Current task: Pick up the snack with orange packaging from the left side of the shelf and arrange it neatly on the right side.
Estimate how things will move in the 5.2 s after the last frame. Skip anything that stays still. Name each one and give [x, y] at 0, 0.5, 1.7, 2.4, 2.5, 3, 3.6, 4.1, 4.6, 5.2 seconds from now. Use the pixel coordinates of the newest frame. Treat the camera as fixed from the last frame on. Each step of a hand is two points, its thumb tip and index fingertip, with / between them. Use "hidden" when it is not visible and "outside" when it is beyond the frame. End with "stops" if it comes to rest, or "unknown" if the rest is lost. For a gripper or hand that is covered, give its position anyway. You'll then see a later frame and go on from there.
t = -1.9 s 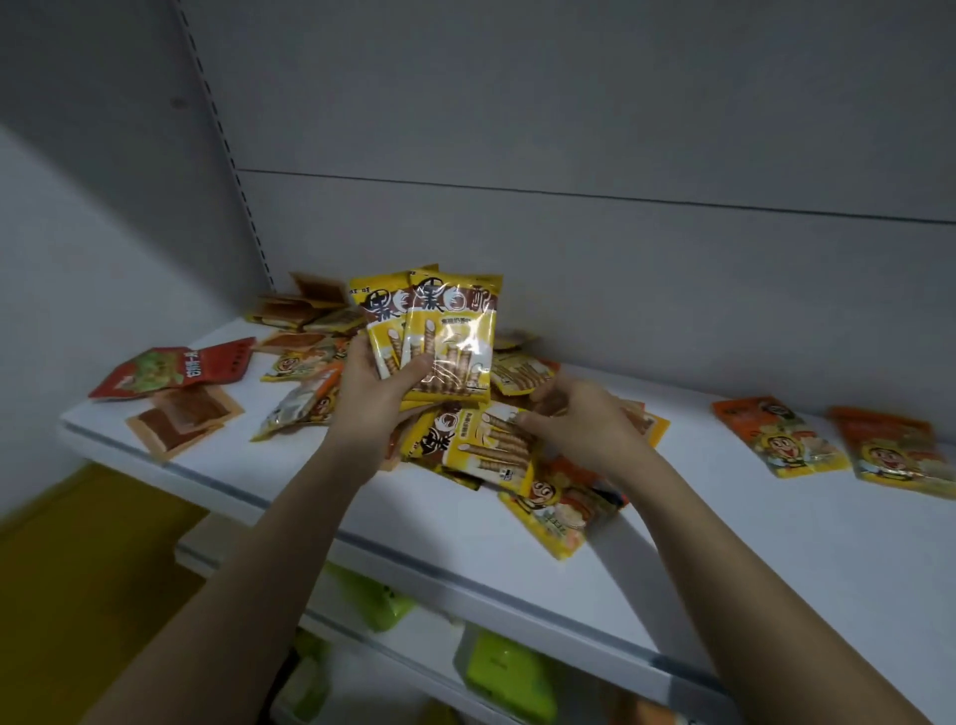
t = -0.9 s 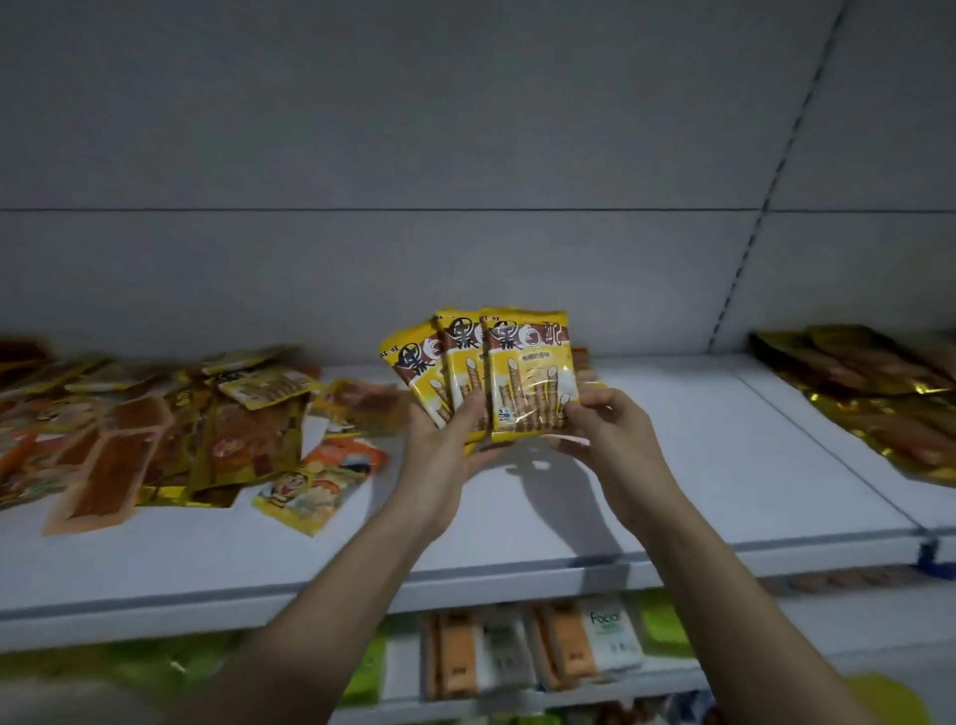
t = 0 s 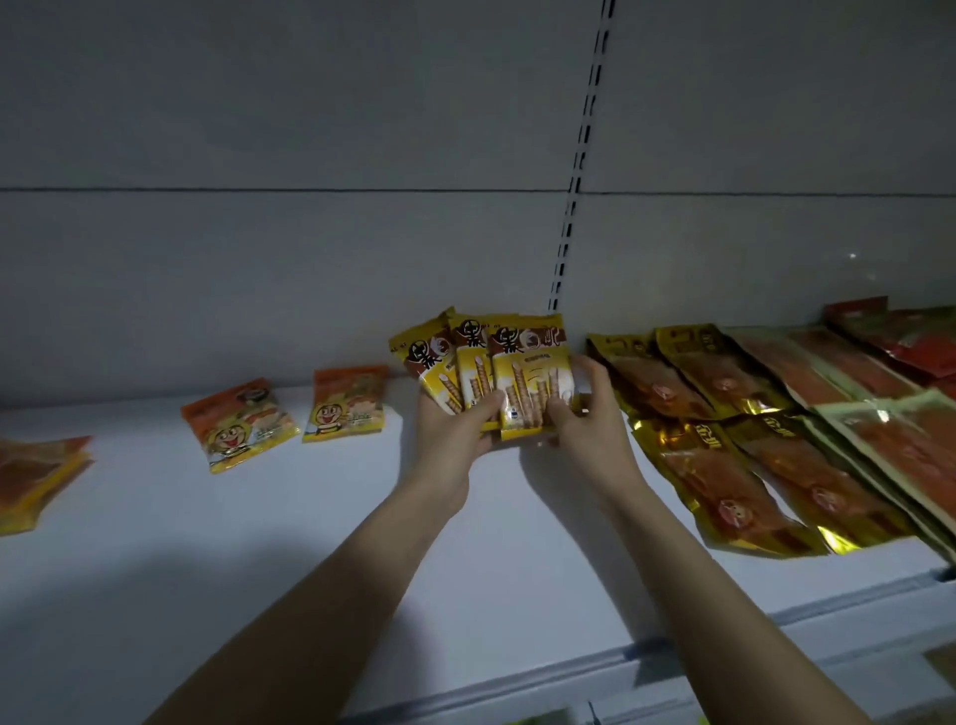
yellow wafer stick packet: [430, 363] [399, 352] [411, 343] [440, 353] [459, 361] [595, 458] [602, 456] [599, 487] [595, 528] hidden
yellow wafer stick packet: [475, 363] [454, 352] [497, 407] [498, 402] [508, 400] [506, 390] [504, 393] [505, 400] [505, 400] hidden
yellow wafer stick packet: [532, 375] [543, 392] [580, 387] [580, 387] [580, 387] [580, 387] [580, 387] [580, 387] [580, 387] hidden
yellow-edged orange snack sachet: [7, 472] [7, 472] [7, 472] [7, 472] [7, 472] [7, 472] [7, 472] [7, 472] [7, 472] outside
left hand: [504, 394]/[475, 361] [457, 374]/[426, 346] [410, 352]/[413, 343] [440, 359]/[438, 354] [462, 366]/[458, 360] [520, 400]/[528, 395] [512, 432]/[522, 401] [480, 435]/[481, 420] outside outside
right hand: [552, 396]/[562, 356] [568, 394]/[576, 367] [517, 398]/[514, 370] [515, 385]/[495, 376] [531, 364]/[519, 347] [629, 439]/[616, 414] [597, 477]/[589, 454] [532, 449]/[525, 444] outside/[24, 675] outside

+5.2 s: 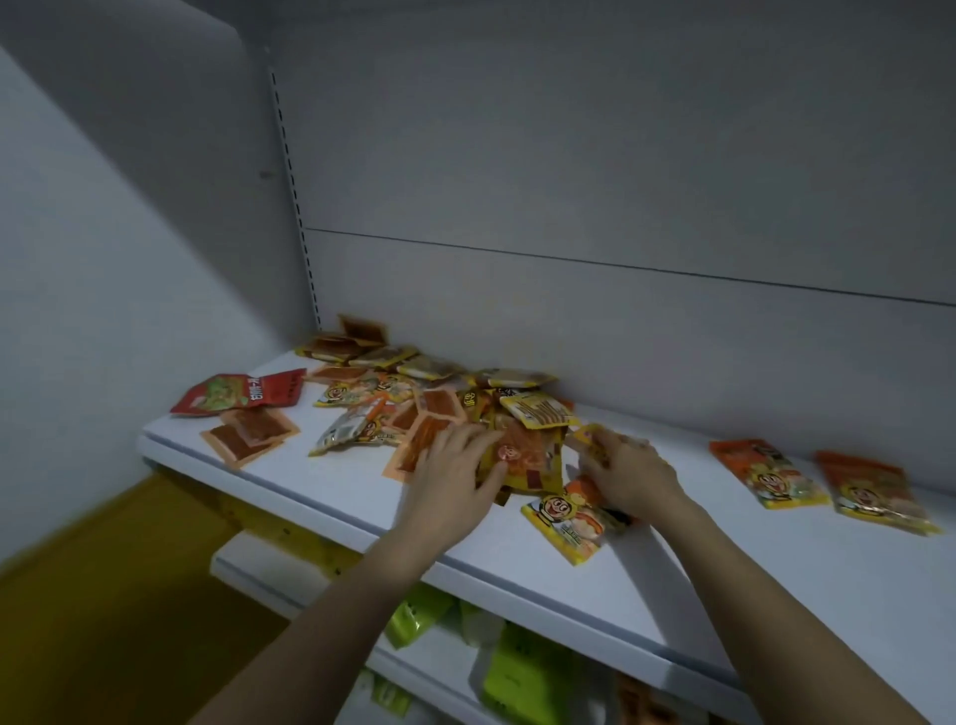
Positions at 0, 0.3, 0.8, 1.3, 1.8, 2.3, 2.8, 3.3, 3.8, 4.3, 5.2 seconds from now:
yellow wafer stick packet: [512, 378] [512, 378] [515, 372] [507, 355] [460, 338] [452, 365] [388, 329] [233, 334] [234, 330] [237, 329] [376, 309]
yellow wafer stick packet: [536, 410] [536, 410] [536, 410] [536, 410] [536, 410] [537, 411] [431, 343] [286, 348] [280, 341] [284, 339] [412, 328]
yellow wafer stick packet: [384, 356] [384, 356] [384, 356] [384, 356] [384, 356] [384, 356] [384, 356] [384, 356] [384, 356] [384, 356] [460, 323]
yellow-edged orange snack sachet: [592, 442] [599, 469] stops
bunch of yellow-edged brown snack sachets: [344, 338] [344, 338] [344, 338] [344, 338] [344, 338] [344, 338] [344, 338] [344, 338] [334, 353] [324, 355] [303, 360]
left hand: [501, 457]/[500, 429] [496, 464]/[501, 448] [471, 402]/[468, 402] [477, 359]/[460, 365] [469, 337]/[462, 327] [444, 353]/[437, 342] [422, 331]/[413, 324] [275, 340]/[269, 335] [269, 334]/[264, 324] [271, 329]/[264, 324] [417, 314]/[411, 307]
right hand: [579, 453]/[593, 433] [573, 405]/[575, 421] [532, 369]/[554, 382] [540, 372]/[544, 353] [528, 365]/[533, 357] [536, 394]/[544, 389] [450, 321]/[458, 327] [388, 317]/[392, 307] [344, 340]/[346, 337] [352, 334]/[359, 333] [464, 310]/[471, 310]

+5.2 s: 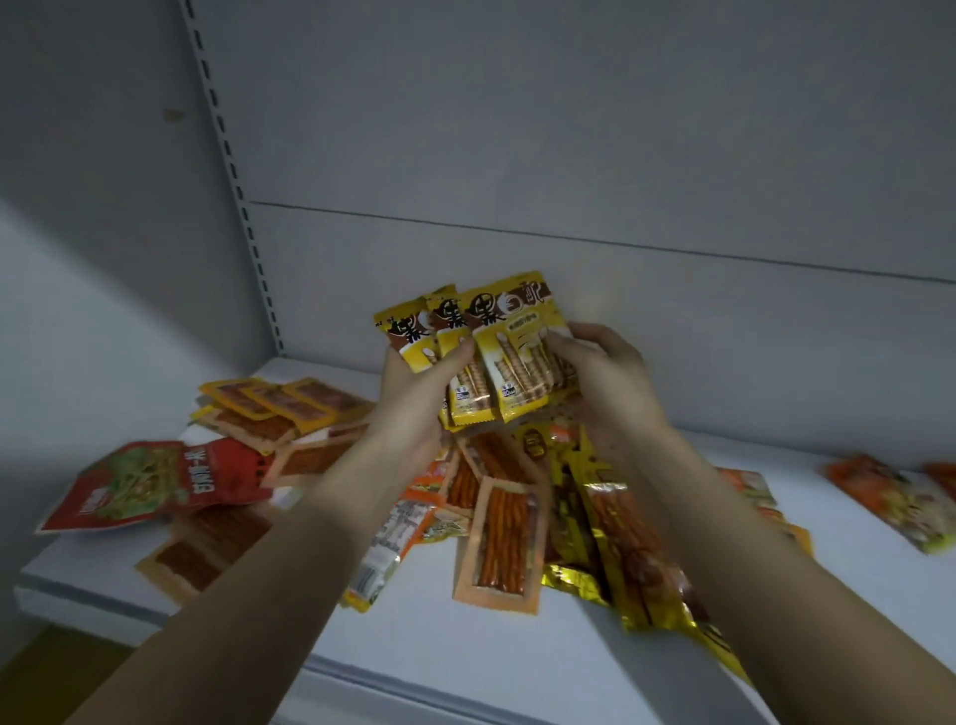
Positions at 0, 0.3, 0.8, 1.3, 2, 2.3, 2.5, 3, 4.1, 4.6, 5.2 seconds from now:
yellow wafer stick packet: [414, 341] [682, 431] outside outside outside outside outside outside hidden hidden hidden
yellow wafer stick packet: [462, 362] [676, 434] outside outside outside outside outside outside hidden hidden hidden
yellow wafer stick packet: [520, 344] [706, 423] outside outside outside stops
left hand: [476, 344]/[452, 327] [697, 430]/[665, 393] outside outside outside outside outside outside [947, 705]/[899, 724] [563, 644]/[541, 650] [394, 454]/[384, 444]
right hand: [547, 335]/[552, 331] [766, 424]/[769, 437] outside outside outside outside outside outside outside [624, 633]/[659, 654] [473, 427]/[475, 396]

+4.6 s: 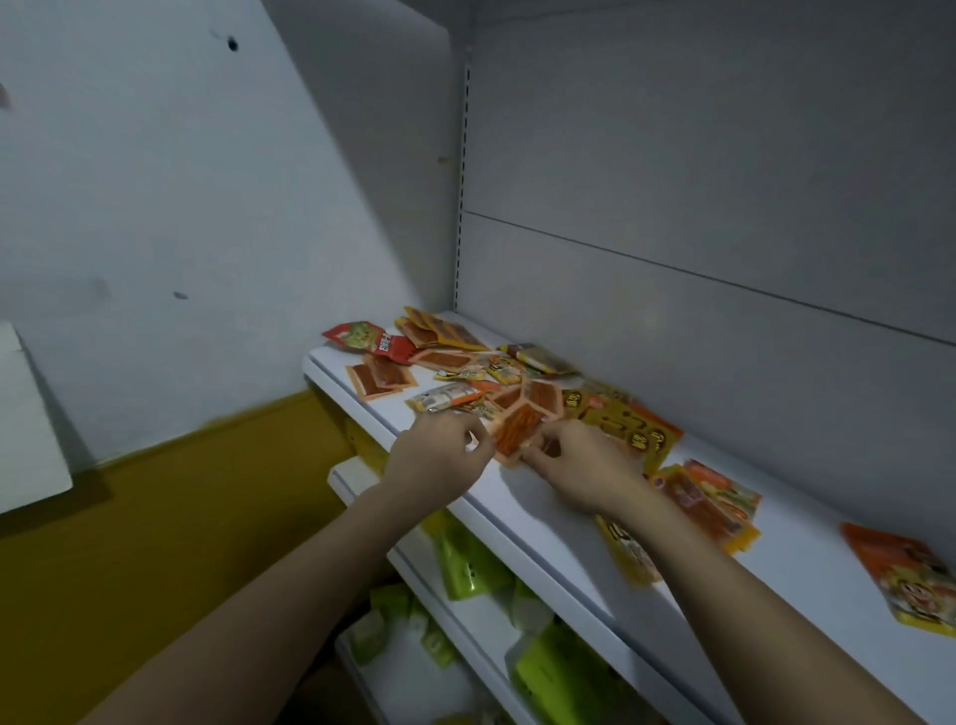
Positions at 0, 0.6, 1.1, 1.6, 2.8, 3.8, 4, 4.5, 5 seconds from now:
yellow wafer stick packet: [539, 359] [532, 354] [524, 318] [512, 340] [553, 417] [579, 429] [622, 446] outside outside
gold foil snack pouch: [601, 464] [601, 464] [601, 464] [601, 464] [654, 508] [777, 544] [756, 545] stops
left hand: [489, 431]/[483, 441] [472, 354]/[471, 351] [497, 309]/[498, 330] [515, 327]/[517, 325] [556, 400]/[553, 389] [579, 409]/[568, 391] [615, 426]/[611, 417] outside outside
right hand: [525, 447]/[540, 468] [535, 372]/[548, 358] [543, 331]/[536, 321] [589, 359]/[592, 357] [655, 509]/[679, 496] [629, 535]/[647, 486] [676, 478]/[666, 457] outside outside

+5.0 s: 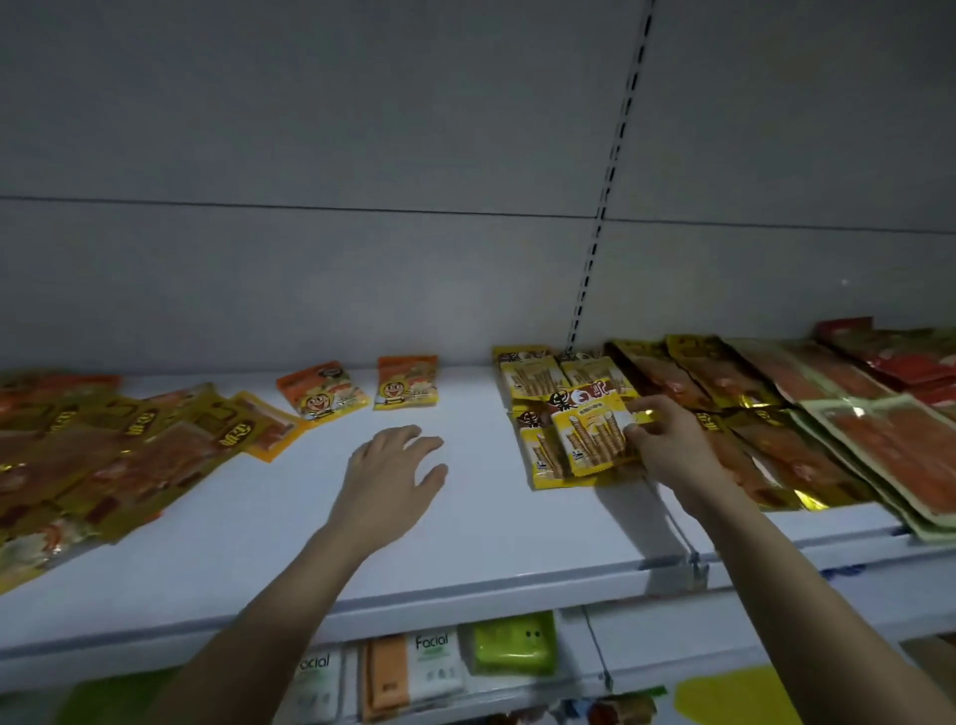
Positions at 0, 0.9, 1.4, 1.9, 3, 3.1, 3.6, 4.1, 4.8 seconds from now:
yellow wafer stick packet: [593, 429] [634, 444] stops
gold foil snack pouch: [164, 460] [164, 460] [162, 460] [166, 410] [33, 350] outside outside outside outside
left hand: [441, 458]/[442, 433] [423, 463]/[427, 448] outside/[7, 497] outside/[16, 463] outside outside outside outside outside
right hand: [628, 426]/[622, 410] [508, 422]/[502, 410] [183, 452]/[221, 442] [192, 417]/[196, 390] [34, 353]/[39, 328] outside outside/[63, 406] [6, 463]/[26, 415] [34, 440]/[5, 407]

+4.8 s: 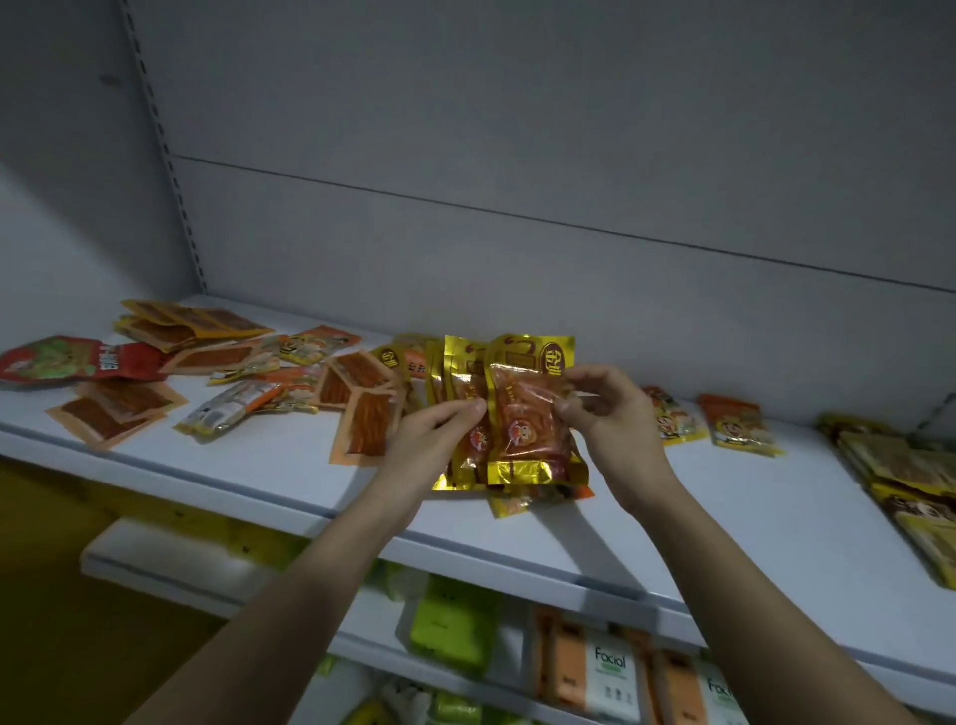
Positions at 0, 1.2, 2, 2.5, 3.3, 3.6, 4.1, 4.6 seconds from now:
gold foil snack pouch: [468, 414] outside outside outside outside outside hidden hidden
gold foil snack pouch: [423, 389] outside outside outside outside outside outside outside
gold foil snack pouch: [530, 411] outside outside outside stops
left hand: [482, 403]/[490, 397] outside outside outside outside outside outside outside
right hand: [560, 407]/[561, 379] outside outside outside outside outside outside outside

